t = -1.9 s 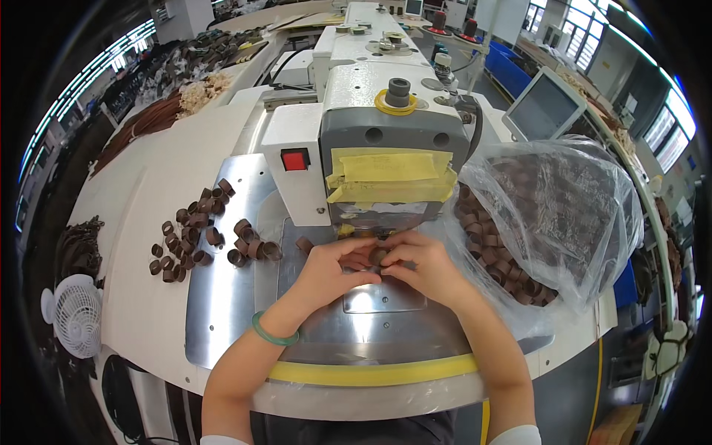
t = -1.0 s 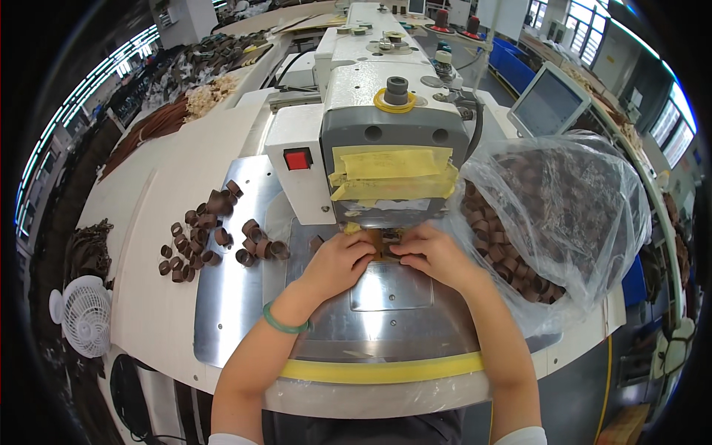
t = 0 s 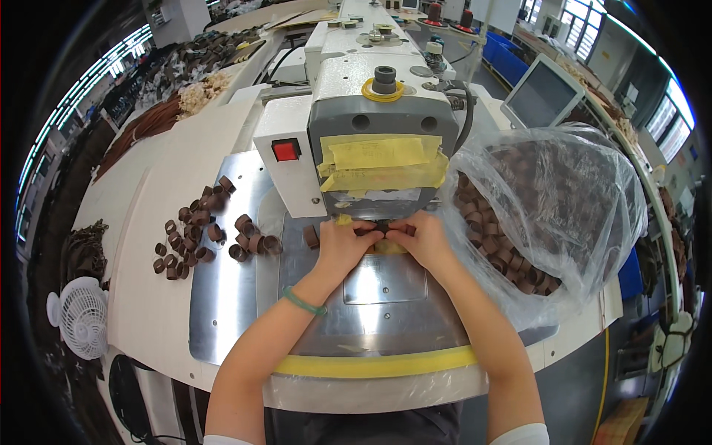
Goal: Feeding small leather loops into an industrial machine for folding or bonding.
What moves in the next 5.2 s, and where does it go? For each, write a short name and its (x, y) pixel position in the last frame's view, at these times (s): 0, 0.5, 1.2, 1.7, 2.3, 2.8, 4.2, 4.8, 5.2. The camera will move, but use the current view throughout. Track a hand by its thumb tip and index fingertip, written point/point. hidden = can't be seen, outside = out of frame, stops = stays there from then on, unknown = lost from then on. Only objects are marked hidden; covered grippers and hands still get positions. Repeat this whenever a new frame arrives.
brown leather loop: (382, 228) (382, 229) (383, 228) (380, 228) (382, 240) (379, 265) (383, 230) stops
left hand: (380, 235)/(371, 228) (376, 237)/(367, 228) (377, 236)/(368, 229) (374, 233)/(365, 228) (377, 245)/(368, 238) (375, 251)/(385, 239) (374, 238)/(366, 229) stops

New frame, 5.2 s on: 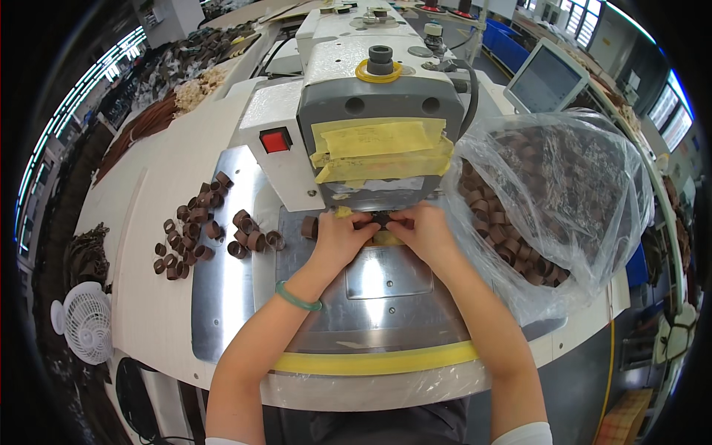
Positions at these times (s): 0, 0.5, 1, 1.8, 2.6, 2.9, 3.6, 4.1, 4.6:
brown leather loop: (382, 219) (385, 220) (383, 247) (371, 247) (284, 219) (304, 226) stops
brown leather loop: hidden hidden hidden hidden hidden (436, 202) (391, 261) (379, 234) (367, 224)
left hand: (377, 227)/(367, 220) (379, 227)/(368, 221) (373, 249)/(368, 239) (353, 242)/(362, 231) (292, 224)/(291, 215) (343, 270)/(348, 254) (388, 277)/(387, 251) (367, 247)/(370, 240) (363, 234)/(367, 216)
right hand: (393, 226)/(396, 215) (395, 227)/(398, 216) (390, 257)/(398, 247) (376, 262)/(384, 253) (468, 194)/(469, 191) (442, 212)/(444, 203) (399, 260)/(398, 246) (402, 250)/(392, 236) (393, 241)/(384, 230)

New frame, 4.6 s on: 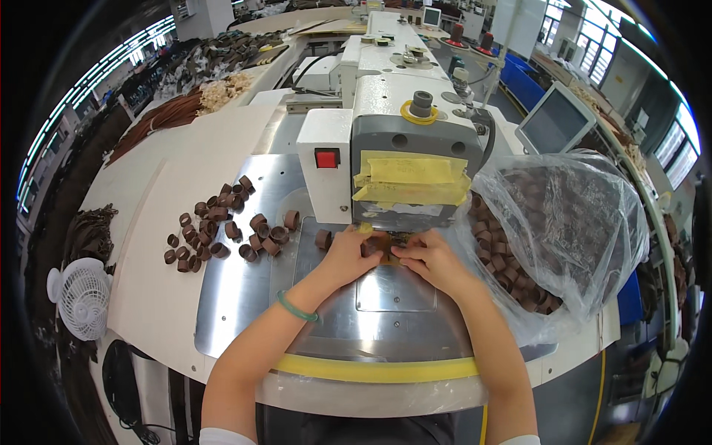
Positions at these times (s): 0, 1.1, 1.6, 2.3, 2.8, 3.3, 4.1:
brown leather loop: (380, 245) (396, 242) (398, 241) (398, 241) (394, 240) (397, 241) (393, 254)
left hand: (376, 254)/(381, 237) (391, 247)/(383, 237) (390, 249)/(378, 243) (392, 249)/(380, 243) (389, 248)/(379, 241) (390, 249)/(380, 241) (385, 256)/(388, 250)
right hand: (403, 262)/(396, 252) (403, 250)/(409, 243) (404, 249)/(412, 241) (404, 249)/(411, 242) (401, 249)/(408, 241) (405, 252)/(411, 243) (405, 274)/(408, 263)

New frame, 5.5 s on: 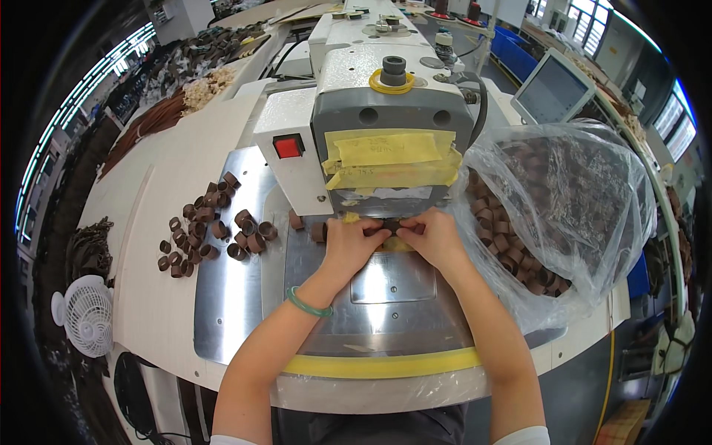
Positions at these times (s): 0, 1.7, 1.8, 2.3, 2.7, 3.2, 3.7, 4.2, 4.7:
brown leather loop: (390, 226) (389, 224) (392, 224) (388, 250) (375, 260) (308, 233) (301, 229) (294, 225) (294, 225)
brown leather loop: hidden hidden hidden hidden hidden hidden (474, 187) (444, 205) (385, 239)
left hand: (384, 234)/(374, 226) (380, 232)/(372, 227) (384, 232)/(374, 228) (379, 256)/(377, 243) (367, 259)/(374, 248) (307, 242)/(313, 236) (320, 235)/(316, 226) (377, 265)/(377, 254) (375, 255)/(379, 229)
right hand: (403, 233)/(407, 225) (398, 233)/(404, 223) (400, 233)/(406, 224) (394, 268)/(404, 256) (381, 277)/(392, 269) (408, 242)/(411, 236) (479, 202)/(472, 185) (459, 214)/(463, 202) (392, 246)/(386, 241)

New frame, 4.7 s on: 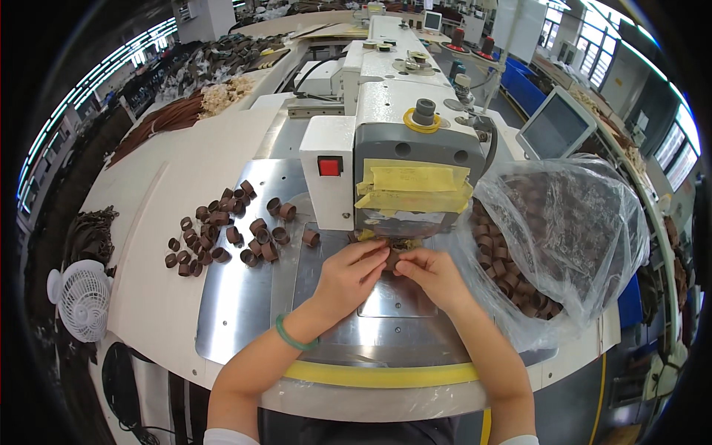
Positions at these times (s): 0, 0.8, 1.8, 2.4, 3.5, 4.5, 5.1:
brown leather loop: (393, 259) (395, 277) (395, 248) (397, 247) (399, 246) (396, 270) (390, 255)
left hand: (383, 273)/(389, 249) (388, 282)/(391, 268) (390, 252)/(382, 243) (392, 251)/(385, 242) (392, 252)/(384, 245) (383, 276)/(385, 269) (388, 264)/(383, 254)
right hand: (399, 266)/(393, 261) (403, 275)/(403, 268) (406, 257)/(405, 248) (403, 254)/(409, 245) (404, 254)/(410, 246) (395, 278)/(404, 264) (403, 271)/(403, 261)

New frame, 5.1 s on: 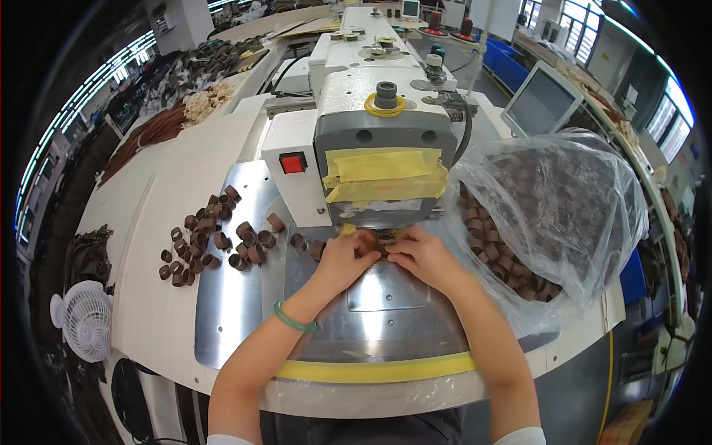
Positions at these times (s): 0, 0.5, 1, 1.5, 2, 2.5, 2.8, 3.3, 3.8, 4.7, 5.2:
brown leather loop: (378, 246) (386, 236) (385, 237) (385, 237) (383, 236) (382, 237) (387, 236) (372, 274) (367, 268) (300, 244) (300, 244)
brown leather loop: hidden hidden hidden hidden hidden hidden hidden hidden hidden (437, 222) (380, 263)
left hand: (377, 255)/(372, 245) (379, 246)/(370, 235) (379, 246)/(369, 236) (378, 245)/(369, 237) (377, 246)/(367, 239) (376, 244)/(367, 238) (379, 244)/(369, 238) (363, 272)/(369, 261) (355, 269)/(359, 252) (366, 282)/(371, 262) (377, 274)/(380, 247)
right hand: (393, 261)/(392, 251) (395, 244)/(400, 238) (395, 244)/(399, 235) (395, 243)/(400, 234) (394, 243)/(398, 234) (392, 243)/(396, 234) (395, 244)/(399, 234) (379, 290)/(387, 280) (379, 275)/(387, 269) (454, 228)/(454, 222) (386, 267)/(384, 265)

